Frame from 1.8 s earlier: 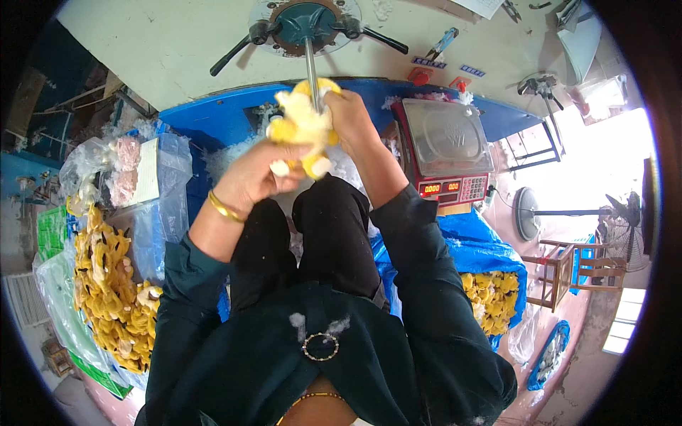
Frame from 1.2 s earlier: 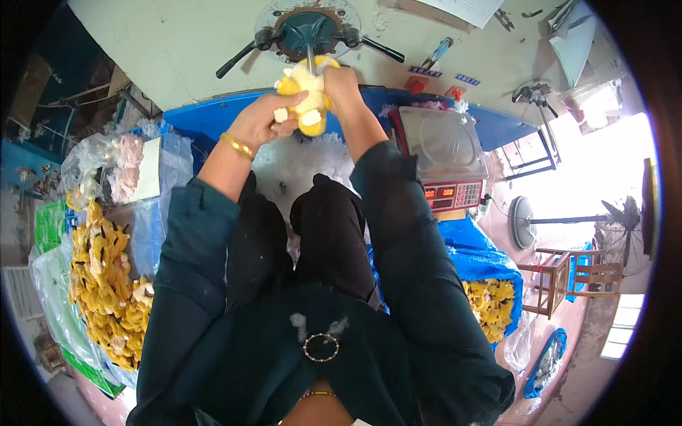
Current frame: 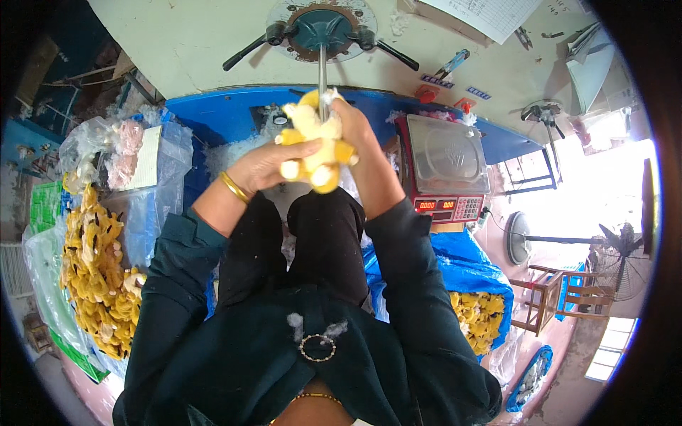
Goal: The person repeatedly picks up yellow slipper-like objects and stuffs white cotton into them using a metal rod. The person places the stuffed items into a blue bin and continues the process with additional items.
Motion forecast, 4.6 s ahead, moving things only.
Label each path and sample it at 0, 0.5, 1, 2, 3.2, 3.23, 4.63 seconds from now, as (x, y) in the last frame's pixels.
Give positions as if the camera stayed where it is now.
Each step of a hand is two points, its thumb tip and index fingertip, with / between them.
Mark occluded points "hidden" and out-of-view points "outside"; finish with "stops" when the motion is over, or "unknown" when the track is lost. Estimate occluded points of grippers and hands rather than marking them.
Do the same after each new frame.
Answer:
yellow plush toy: (318, 143) (325, 112) (312, 165) (444, 169) hidden hidden hidden
yellow plush toy: hidden hidden hidden hidden (129, 198) (144, 198) (334, 135)
left hand: (317, 140)/(331, 132) (316, 90)/(336, 97) (314, 152)/(329, 158) (275, 207)/(287, 215) (120, 199)/(121, 193) (133, 198)/(133, 191) (304, 129)/(308, 117)
right hand: (327, 99)/(309, 105) (309, 103)/(310, 99) (324, 142)/(319, 140) (460, 183)/(477, 165) (379, 194)/(377, 189) (361, 194)/(358, 187) (357, 139)/(363, 135)

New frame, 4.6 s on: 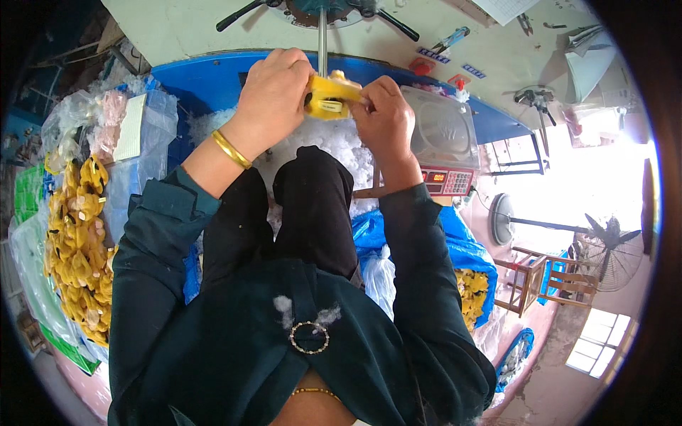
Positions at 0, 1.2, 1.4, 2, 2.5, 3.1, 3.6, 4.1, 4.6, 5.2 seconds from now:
yellow plush toy: (332, 97) (315, 110) (322, 124) (323, 100) (324, 77) (311, 106) (311, 96) (316, 58) stops
left hand: (301, 89)/(307, 77) (331, 62)/(315, 68) (330, 81)/(317, 86) (337, 80)/(313, 95) (338, 101)/(304, 95) (306, 135)/(291, 119) (310, 106)/(308, 124) (311, 97)/(310, 89) (328, 77)/(328, 85) (312, 62)/(313, 68)
right hand: (355, 102)/(362, 99) (323, 105)/(338, 105) (321, 114)/(343, 117) (319, 122)/(336, 125) (345, 39)/(335, 53) (342, 84)/(328, 93) (331, 68)/(309, 75) (317, 38)/(308, 36) (325, 37)/(323, 41) (331, 34)/(319, 38)

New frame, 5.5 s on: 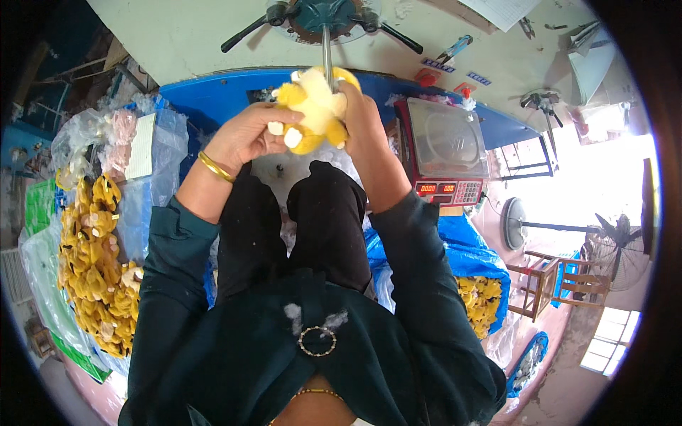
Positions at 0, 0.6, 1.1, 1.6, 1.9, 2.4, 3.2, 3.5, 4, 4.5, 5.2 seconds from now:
yellow plush toy: (313, 110) (317, 116) (331, 99) (317, 132) (314, 149) (440, 151) (407, 143) (297, 149) (316, 75) (463, 226) hidden
yellow plush toy: (106, 192) (106, 192) (106, 192) (106, 192) (106, 192) (106, 192) (106, 192) (106, 192) (106, 192) (98, 201) (188, 188)
left hand: (302, 110)/(308, 111) (313, 121)/(318, 112) (325, 83)/(340, 84) (327, 110)/(335, 112) (318, 140)/(334, 129) (273, 165)/(288, 173) (255, 199)/(268, 200) (299, 184)/(306, 163) (328, 115)/(318, 100) (138, 171)/(122, 173) (168, 186)/(177, 186)
right hand: (343, 79)/(325, 83) (337, 81)/(321, 86) (318, 71)/(308, 73) (323, 83)/(314, 92) (337, 117)/(333, 115) (464, 164)/(456, 174) (419, 168)/(422, 160) (336, 160)/(342, 143) (337, 96)/(345, 92) (460, 233)/(470, 224) (256, 207)/(250, 185)

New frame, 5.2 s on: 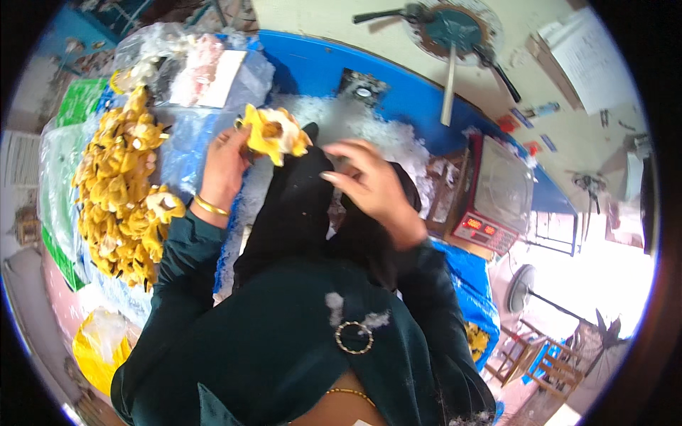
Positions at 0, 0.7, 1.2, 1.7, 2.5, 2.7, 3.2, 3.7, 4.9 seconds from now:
yellow plush toy: (274, 133) (393, 183) (458, 130) (444, 131) (438, 154) (450, 144) (446, 128) (449, 112) (439, 126)
left hand: (247, 123)/(255, 128) (377, 185)/(380, 172) (420, 110)/(430, 105) (442, 109)/(422, 115) (446, 118)/(427, 117) (445, 119)/(426, 112) (449, 113)/(418, 120) (443, 135)/(425, 113) (435, 123)/(428, 145)
right hand: (335, 179)/(337, 155) (400, 185)/(401, 174) (455, 138)/(463, 136) (424, 137)/(442, 144) (424, 140)/(440, 146) (439, 142)/(446, 137) (422, 134)/(433, 141) (458, 82)/(449, 84) (440, 99)/(421, 93)

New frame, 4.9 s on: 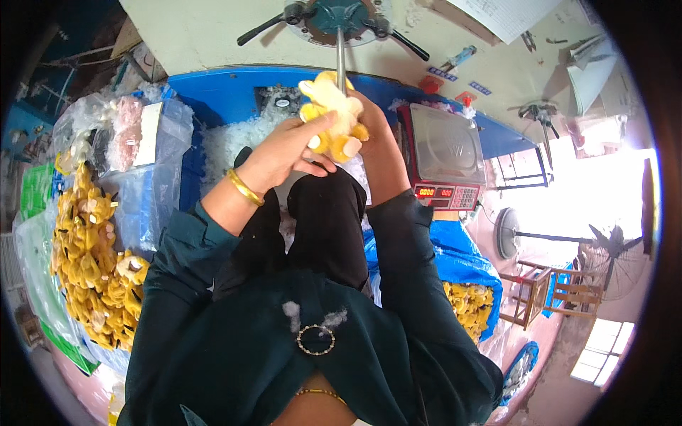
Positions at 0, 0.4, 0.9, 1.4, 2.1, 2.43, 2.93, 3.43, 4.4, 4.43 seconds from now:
yellow plush toy: (332, 116) (353, 77) (352, 76) (334, 99) (328, 88) (329, 113) (336, 106) (331, 118) (434, 152) (435, 151)
left hand: (336, 113)/(340, 135) (344, 119)/(337, 113) (369, 107)/(365, 113) (341, 117)/(340, 116) (324, 85)/(323, 87) (330, 116)/(335, 110) (348, 98)/(351, 104) (350, 101)/(354, 111) (297, 159)/(304, 172) (295, 161)/(303, 173)
right hand: (342, 86)/(323, 87) (350, 63)/(339, 60) (349, 69)/(348, 67) (351, 71)/(336, 75) (355, 61)/(341, 67) (355, 81)/(345, 89) (339, 70)/(321, 76) (336, 78)/(320, 82) (458, 159)/(454, 166) (458, 162)/(455, 169)

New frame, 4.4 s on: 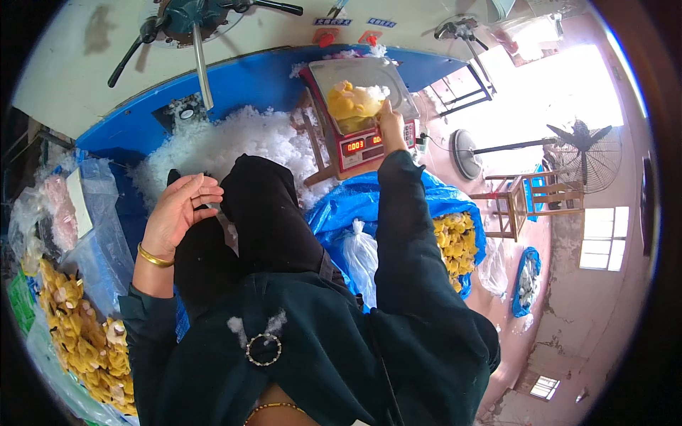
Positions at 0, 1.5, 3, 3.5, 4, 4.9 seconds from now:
yellow plush toy: (355, 102) (190, 72) (209, 118) (222, 78) (216, 155) (227, 187)
left hand: (198, 175)/(213, 182) (209, 93)/(217, 90) (174, 127)/(180, 109) (199, 71)/(200, 65) (212, 183)/(188, 127) (232, 217)/(196, 170)
right hand: (383, 105)/(383, 112) (209, 85)/(225, 80) (253, 100)/(239, 76) (219, 71)/(223, 45) (253, 141)/(240, 108) (256, 171)/(243, 130)

